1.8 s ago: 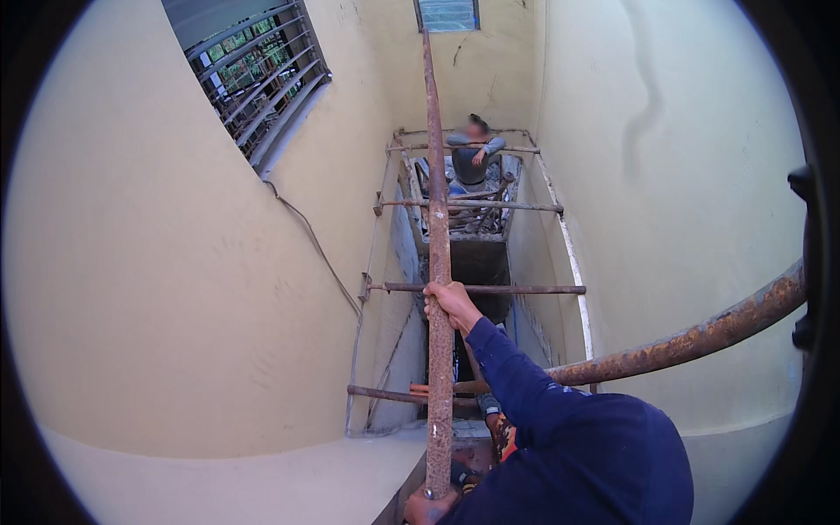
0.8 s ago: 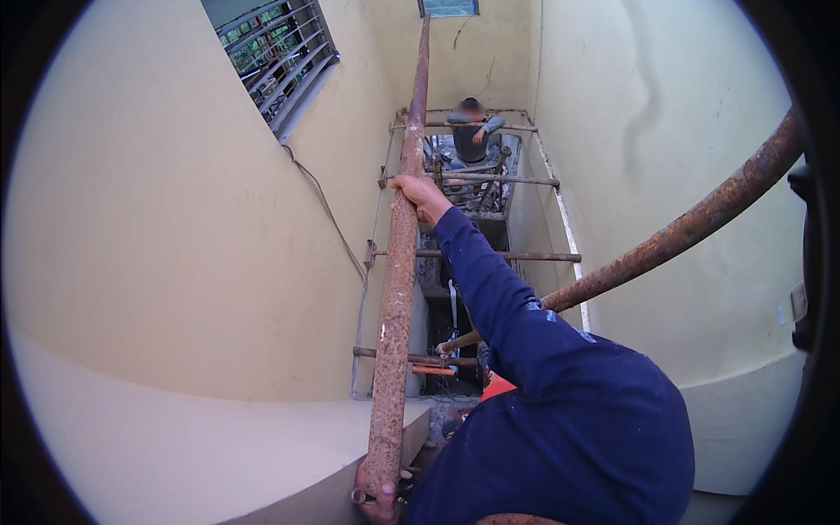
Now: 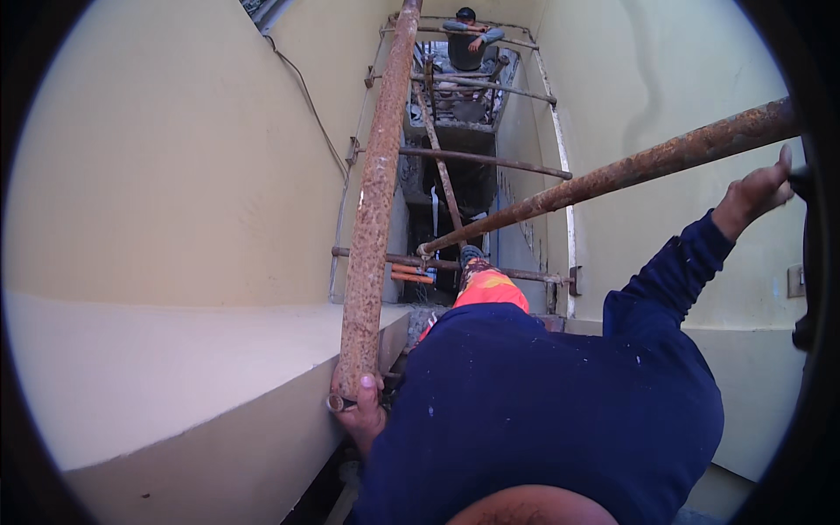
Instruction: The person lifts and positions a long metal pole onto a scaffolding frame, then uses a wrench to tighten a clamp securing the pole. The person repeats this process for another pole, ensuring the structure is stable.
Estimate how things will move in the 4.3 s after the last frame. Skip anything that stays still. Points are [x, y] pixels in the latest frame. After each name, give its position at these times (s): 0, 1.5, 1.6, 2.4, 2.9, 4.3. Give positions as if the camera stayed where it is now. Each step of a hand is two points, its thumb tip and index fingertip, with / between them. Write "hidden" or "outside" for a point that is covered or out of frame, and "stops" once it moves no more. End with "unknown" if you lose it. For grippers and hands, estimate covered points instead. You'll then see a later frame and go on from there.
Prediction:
long reddish rusty pole: [400, 59] [393, 113] [389, 116] [391, 134] [385, 142] [396, 121]
dark brown rusty pole: [630, 171] [412, 36] [403, 45] [418, 100] [416, 125] [398, 48]
silver combination wrench: [357, 402] [362, 381] [361, 387] [400, 388] [397, 388] [405, 381]
left hand: [365, 377]/[355, 364] [367, 363]/[358, 359] [366, 361]/[358, 355] [354, 362]/[361, 350] stops
right hand: [786, 154]/[786, 168] outside outside outside outside outside

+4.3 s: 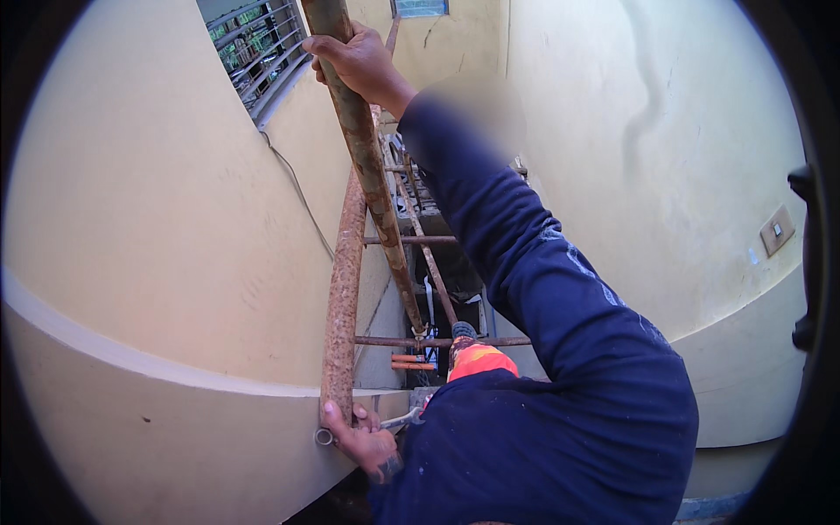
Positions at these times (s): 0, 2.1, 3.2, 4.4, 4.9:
long reddish rusty pole: [356, 197] [348, 225] [375, 150] [361, 160] [364, 161]
dark brown rusty pole: [360, 138] [374, 214] [464, 140] [583, 178] [600, 137]
right hand: [306, 45]/[313, 45] [305, 30]/[310, 35] [457, 9]/[467, 8] [639, 95]/[634, 101] [646, 332]/[619, 165]

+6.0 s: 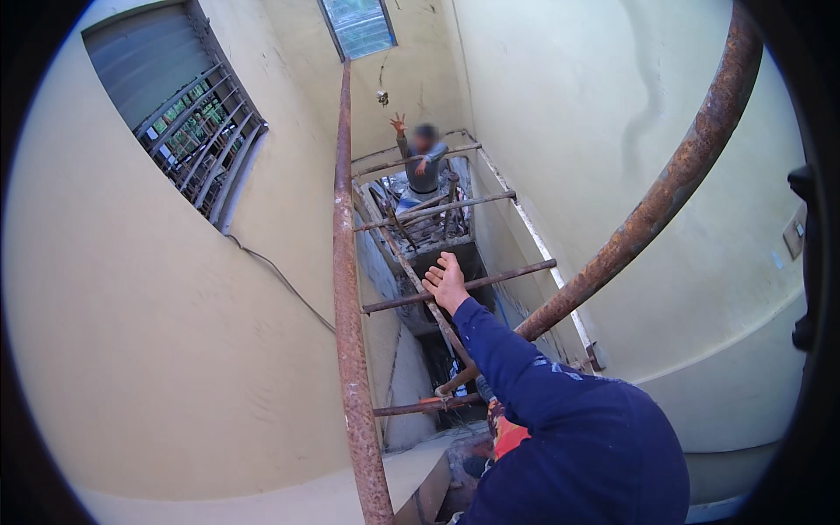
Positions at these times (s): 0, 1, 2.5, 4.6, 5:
long reddish rusty pole: [343, 210] [343, 248] [338, 383] hidden hidden
metal scaffolding clamp: [382, 97] [382, 97] [382, 97] [382, 97] [499, 503]
left hand: outside/[381, 520] outside outside [499, 508]/[506, 508] [495, 509]/[502, 508]
right hand: [444, 251]/[438, 258] [462, 415]/[468, 417] [355, 410]/[343, 407] unknown

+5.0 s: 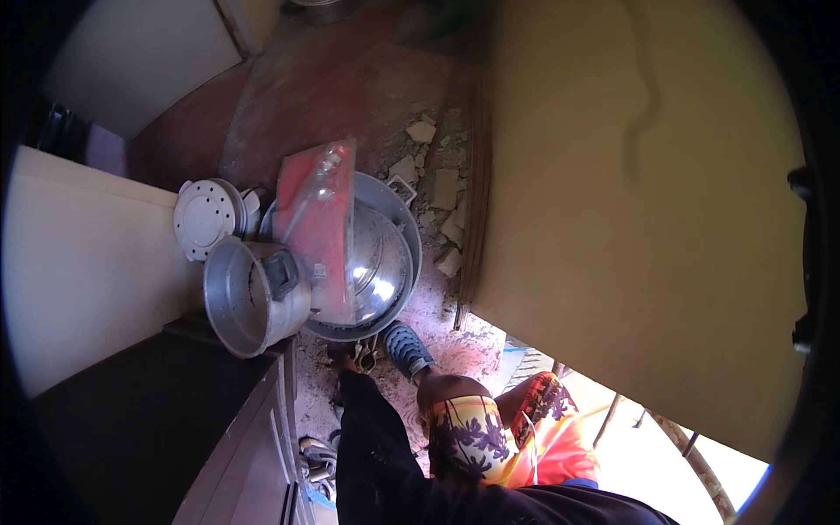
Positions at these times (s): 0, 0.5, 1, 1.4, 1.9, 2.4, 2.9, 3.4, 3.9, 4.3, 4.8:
silver combination wrench: hidden hidden hidden [583, 494] [776, 396] [754, 363] [737, 342] [723, 327] hidden hidden hidden
metal scaffolding clamp: [362, 354] [353, 381] [410, 520] hidden hidden [755, 444] [751, 399] [767, 339] [805, 284] hidden hidden
left hand: [354, 346]/[349, 355] [348, 358]/[344, 368] [321, 418]/[307, 418] outside/[543, 524] [779, 405]/[762, 407] [724, 368]/[709, 350] [720, 348]/[703, 348] [756, 280]/[744, 289] [798, 249]/[789, 261] unknown

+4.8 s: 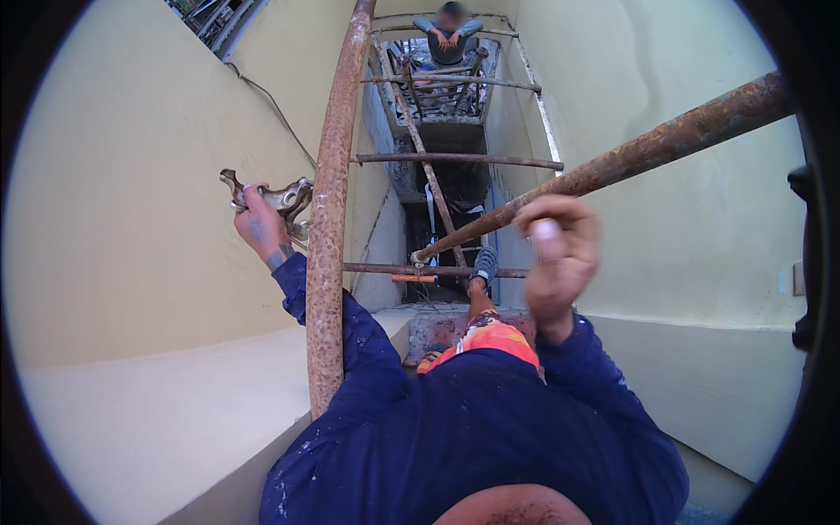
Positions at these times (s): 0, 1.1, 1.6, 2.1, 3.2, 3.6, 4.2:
silver combination wrench: hidden [359, 260] [370, 240] [371, 243] [367, 237] [374, 235] [386, 220]
metal scaffolding clamp: [276, 199] [362, 205] [366, 194] [370, 196] [367, 192] [374, 189] [389, 181]
left hand: [247, 185]/[267, 187] [336, 183]/[347, 188] [346, 180]/[356, 183] [345, 180]/[351, 179] [318, 172]/[338, 173] [324, 174]/[339, 172] [348, 173]/[354, 178]
right hand: [549, 225]/[545, 206] [389, 215]/[389, 204] [393, 189]/[406, 198] [406, 173]/[404, 173] [401, 180]/[402, 193] [404, 181]/[398, 191] [397, 231]/[402, 220]

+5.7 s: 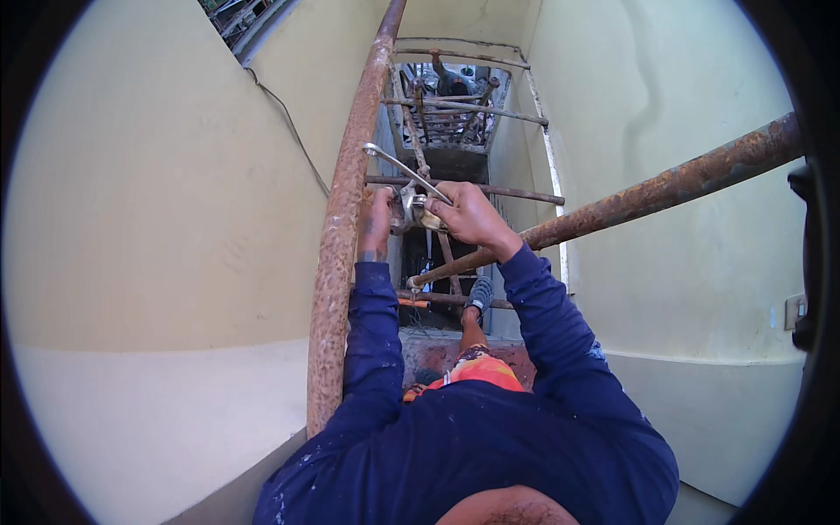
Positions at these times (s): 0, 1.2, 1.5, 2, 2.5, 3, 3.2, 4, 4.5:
silver combination wrench: [412, 175] [423, 142] [481, 144] [487, 197] [479, 214] [525, 267] [531, 262] [566, 258] [555, 284]
metal scaffolding clamp: [413, 207] [434, 199] [435, 192] [438, 199] [438, 206] [493, 251] [498, 238] [485, 245] [510, 295]
left hand: [385, 179]/[394, 185] [440, 194]/[441, 187] [426, 177]/[425, 172] [444, 192]/[438, 185] [442, 197]/[441, 194] [500, 239]/[497, 243] [511, 239]/[507, 237] [506, 248]/[500, 245] [516, 278]/[519, 257]
right hand: [429, 204]/[434, 203] [435, 172]/[437, 175] [492, 161]/[489, 179] [502, 207]/[517, 230] [497, 236]/[501, 236] [528, 281]/[534, 298] [538, 279]/[541, 297] [547, 272]/[533, 280] [539, 302]/[531, 325]

